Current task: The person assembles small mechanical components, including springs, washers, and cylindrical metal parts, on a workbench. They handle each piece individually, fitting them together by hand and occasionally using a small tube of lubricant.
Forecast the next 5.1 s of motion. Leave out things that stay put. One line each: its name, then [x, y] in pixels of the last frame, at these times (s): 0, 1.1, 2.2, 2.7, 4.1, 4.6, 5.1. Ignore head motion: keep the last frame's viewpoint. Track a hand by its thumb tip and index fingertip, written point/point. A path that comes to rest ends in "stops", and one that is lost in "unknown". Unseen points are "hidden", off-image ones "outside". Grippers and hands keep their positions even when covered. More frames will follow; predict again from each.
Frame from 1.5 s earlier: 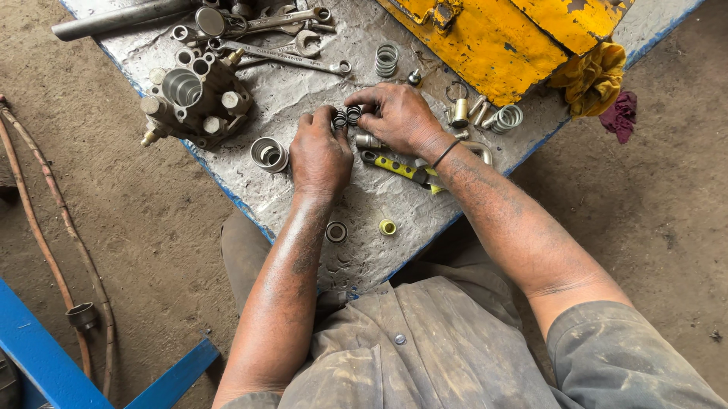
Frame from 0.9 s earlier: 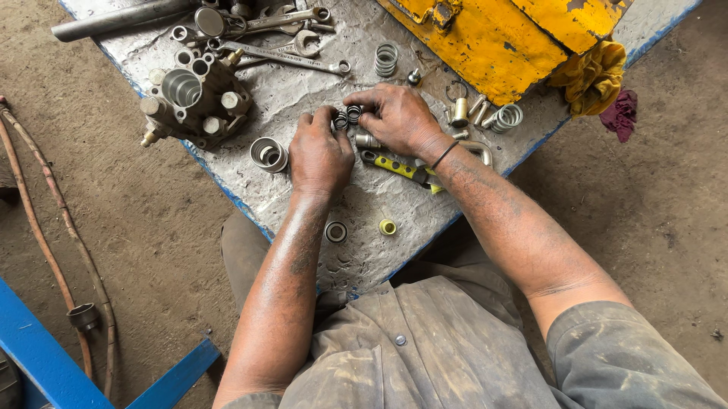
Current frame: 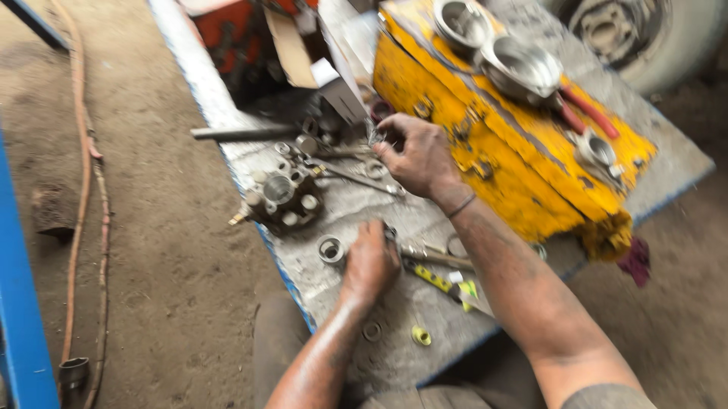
yellow-handled knife: [446, 286] [446, 286] [446, 286] [446, 286] [542, 400] outside [451, 348]
small yellow lubricant sachet: [468, 293] [468, 293] [468, 293] [468, 293] [477, 301] [441, 313] [450, 357]
left hand: [392, 242]/[382, 227] [405, 306]/[401, 286] [367, 337]/[363, 305] [359, 336]/[353, 311] [459, 286]/[463, 287] [415, 315]/[414, 305] [420, 355]/[423, 349]
right hand: [377, 143]/[380, 128] [454, 291]/[451, 280] [443, 335]/[437, 322] outside [505, 397]/[504, 380] outside [456, 359]/[436, 335]

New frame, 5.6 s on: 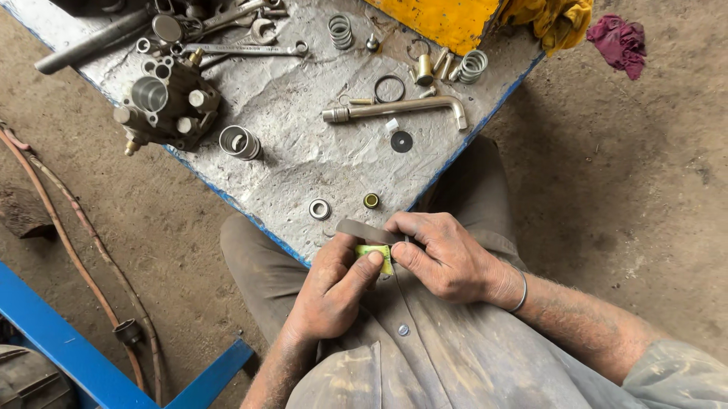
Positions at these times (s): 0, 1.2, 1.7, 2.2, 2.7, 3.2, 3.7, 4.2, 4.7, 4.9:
yellow-handled knife: [387, 237] [372, 249] [482, 242] [420, 176] [382, 146] [383, 163] stops
small yellow lubricant sachet: [377, 257] [384, 266] [344, 258] [357, 252] [356, 248] [363, 244] [373, 243] [384, 242] [373, 259] [372, 254]
round silver grooved washer: [320, 209] [320, 209] [320, 209] [320, 209] [320, 209] [320, 209] [320, 209] [320, 209] [318, 215] [338, 236]
left hand: [375, 257]/[380, 249] [383, 256]/[389, 258] [331, 251]/[340, 251] [355, 251]/[360, 245] [355, 253]/[359, 243] [359, 255]/[360, 240] [362, 256]/[365, 247] [314, 228]/[304, 215] [328, 220]/[313, 213] [347, 242]/[338, 230]
right hand: [395, 250]/[390, 243] [393, 252]/[408, 258] [476, 252]/[488, 265] [423, 187]/[426, 184] [392, 154]/[383, 129] [387, 247]/[386, 229] [371, 248]/[372, 247] [389, 243]/[380, 243] [381, 261]/[371, 256] [373, 254]/[370, 253]

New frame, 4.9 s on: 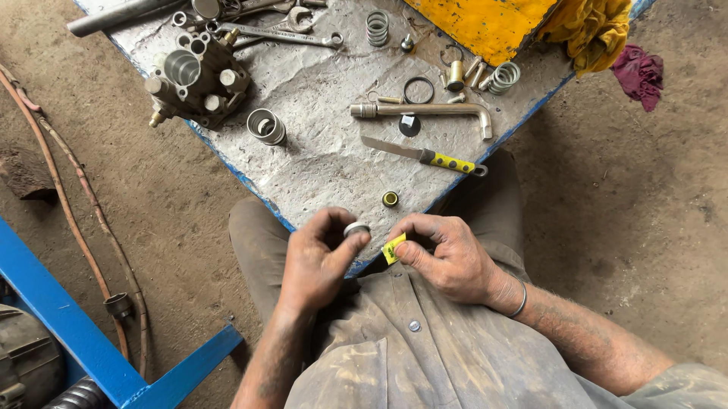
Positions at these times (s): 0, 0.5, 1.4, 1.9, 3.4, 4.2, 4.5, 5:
small yellow lubricant sachet: [394, 249] [398, 238] [400, 239] [394, 238] [395, 235] [397, 235] [401, 239] [439, 183]
round silver grooved washer: [356, 229] [376, 240] [374, 241] [376, 236] [384, 242] [383, 244] [385, 243] [355, 237]
left hand: [365, 236]/[357, 223] [370, 246]/[384, 234] [361, 245]/[374, 238] [370, 249]/[374, 234] [388, 262]/[384, 228] [389, 261]/[382, 234] [389, 258]/[380, 235] [334, 241]/[365, 218]
right hand: [395, 248]/[391, 247] [397, 232]/[394, 234] [401, 233]/[399, 236] [394, 233]/[396, 234] [398, 233]/[400, 233] [402, 235]/[401, 237] [406, 239]/[407, 242] [443, 178]/[440, 170]

